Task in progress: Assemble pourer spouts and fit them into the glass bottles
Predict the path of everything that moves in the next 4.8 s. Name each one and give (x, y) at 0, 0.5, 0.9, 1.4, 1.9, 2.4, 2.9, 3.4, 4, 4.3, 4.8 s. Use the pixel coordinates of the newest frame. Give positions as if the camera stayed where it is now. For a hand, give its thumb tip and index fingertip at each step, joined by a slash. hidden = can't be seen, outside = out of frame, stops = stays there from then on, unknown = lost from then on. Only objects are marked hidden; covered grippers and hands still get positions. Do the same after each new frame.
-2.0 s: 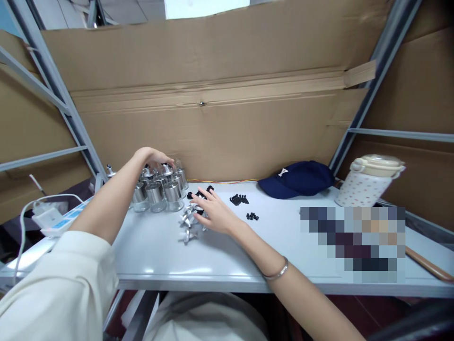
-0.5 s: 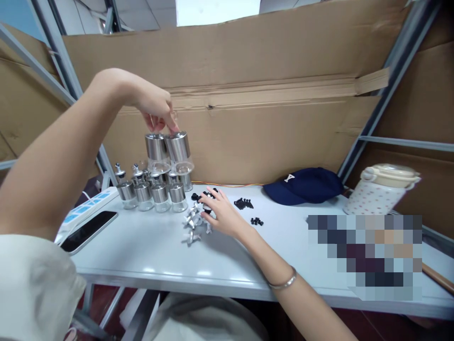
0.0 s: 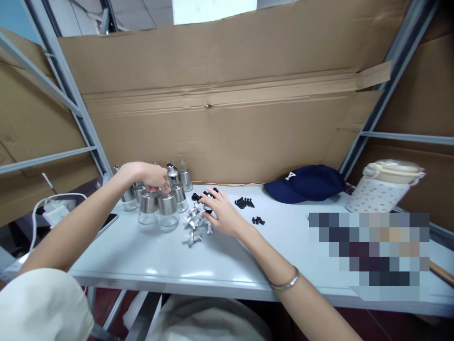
glass bottle with steel sleeve: (167, 208) (172, 198) stops
glass bottle with steel sleeve: (148, 207) (154, 200) (157, 196) stops
glass bottle with steel sleeve: hidden hidden hidden hidden hidden hidden (150, 176) (126, 135) (136, 201) (141, 200) (144, 192)
glass bottle with steel sleeve: hidden hidden hidden hidden hidden hidden hidden (104, 129) (118, 199) (126, 198) (132, 189)
left hand: (167, 194)/(159, 194) (169, 187)/(166, 189) (169, 188)/(170, 186) (146, 163)/(147, 166) (158, 172)/(150, 174) unknown

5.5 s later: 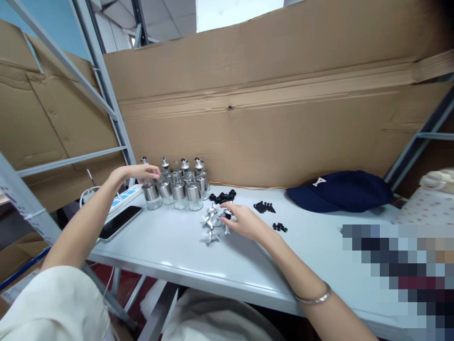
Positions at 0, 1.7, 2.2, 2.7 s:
glass bottle with steel sleeve: (151, 194) (162, 198) stops
steel-sleeved bottle with pourer: (148, 179) (147, 180) (155, 179) (162, 178)
steel-sleeved bottle with pourer: (166, 188) (166, 188) (167, 180) (176, 176)
left hand: (159, 180)/(157, 180) (149, 161)/(152, 168) (147, 166)/(161, 175) (142, 171)/(142, 163)

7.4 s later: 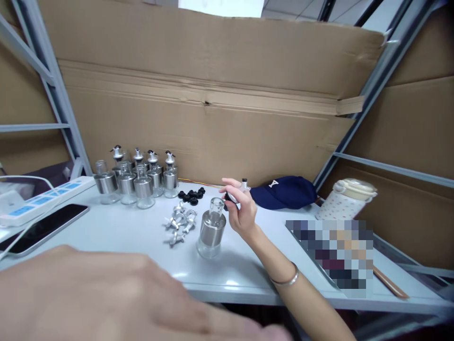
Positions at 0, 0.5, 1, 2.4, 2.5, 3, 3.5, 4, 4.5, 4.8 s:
glass bottle with steel sleeve: (212, 230) (212, 230) (212, 230) (213, 234) (213, 236) (213, 237) (213, 237) (214, 235) (218, 237) (219, 237)
silver pourer spout: (238, 191) (220, 192) (223, 194) (225, 195) (225, 196) (221, 198) (220, 198) (220, 199) (223, 201) (224, 203)
right hand: (226, 202)/(224, 190) (209, 207)/(209, 191) (211, 207)/(210, 194) (210, 210)/(208, 194) (209, 214)/(207, 194) (207, 215)/(205, 197) (206, 219)/(204, 200) (233, 198)/(231, 184) (241, 200)/(235, 200) (236, 205)/(235, 204)

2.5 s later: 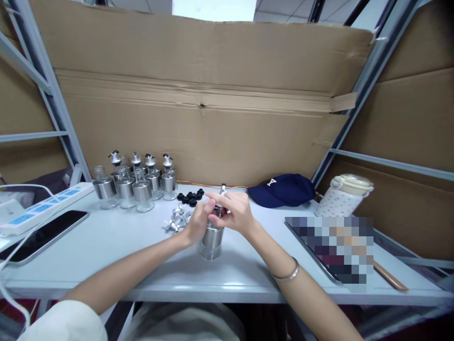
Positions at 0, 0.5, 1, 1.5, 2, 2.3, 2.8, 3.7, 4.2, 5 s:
black spout lever: hidden hidden hidden hidden hidden (234, 204) (234, 190) (221, 191) (220, 190) (225, 192)
left hand: (216, 197)/(221, 214) (210, 200)/(219, 216) (209, 202)/(216, 217) (211, 200)/(223, 204) (227, 217)/(224, 202) (231, 216)/(220, 206) (226, 215)/(219, 189) (230, 219)/(218, 187) (229, 218)/(219, 186) (229, 218)/(224, 187)
right hand: (207, 215)/(205, 195) (204, 215)/(203, 198) (204, 220)/(202, 201) (230, 198)/(227, 184) (241, 200)/(235, 200) (236, 205)/(234, 204) (234, 184)/(234, 185) (220, 185)/(219, 191) (223, 189)/(217, 192) (231, 203)/(225, 194)

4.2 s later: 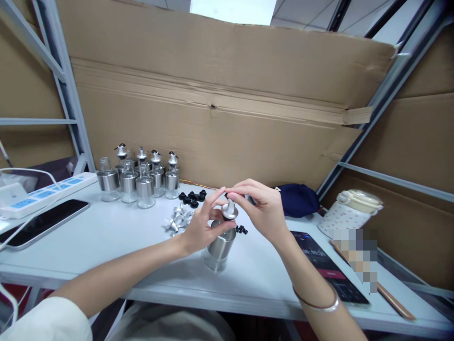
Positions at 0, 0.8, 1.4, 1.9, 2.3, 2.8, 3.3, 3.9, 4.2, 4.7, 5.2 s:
glass bottle with steel sleeve: (221, 245) (220, 246) (219, 247) (216, 249) (214, 250) (216, 250) (177, 185) (164, 192) stops
silver pourer spout: (229, 209) (229, 210) (228, 210) (228, 210) (227, 210) (228, 210) (177, 148) (163, 167) stops
black spout lever: (228, 195) (232, 197) (231, 197) (230, 197) (226, 198) (229, 198) (177, 136) (161, 159) stops
left hand: (233, 225)/(226, 190) (233, 225)/(232, 193) (232, 226)/(230, 194) (230, 223)/(228, 206) (227, 225)/(223, 217) (230, 225)/(225, 215) (179, 157)/(174, 150) (167, 173)/(160, 167) (169, 178)/(160, 167) (182, 201)/(190, 201) (180, 204)/(183, 207)
right hand: (231, 194)/(224, 196) (237, 209)/(232, 200) (234, 210)/(232, 204) (228, 219)/(234, 203) (228, 217)/(229, 204) (233, 217)/(234, 201) (238, 182)/(237, 172) (232, 188)/(231, 181) (228, 192)/(226, 186) (209, 212)/(204, 215) (214, 207)/(209, 210)

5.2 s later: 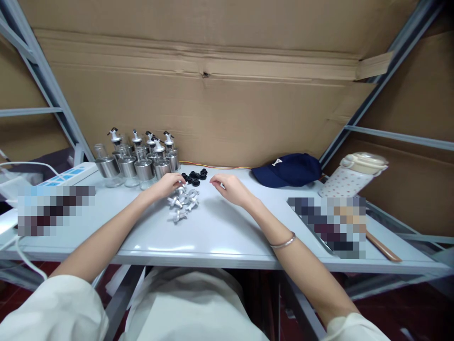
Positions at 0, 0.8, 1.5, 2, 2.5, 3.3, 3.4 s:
silver pourer spout: (182, 188) (217, 181) (223, 186) (221, 196) (226, 199) (225, 207) (224, 206)
left hand: (182, 184)/(185, 187) (217, 183)/(214, 186) (218, 194)/(222, 187) (221, 211)/(228, 205) (225, 214)/(229, 208) stops
right hand: (215, 183)/(210, 186) (217, 184)/(222, 190) (225, 182)/(224, 182) (221, 190)/(222, 192) (242, 192)/(243, 193) (246, 197)/(246, 198) (245, 194)/(244, 194)

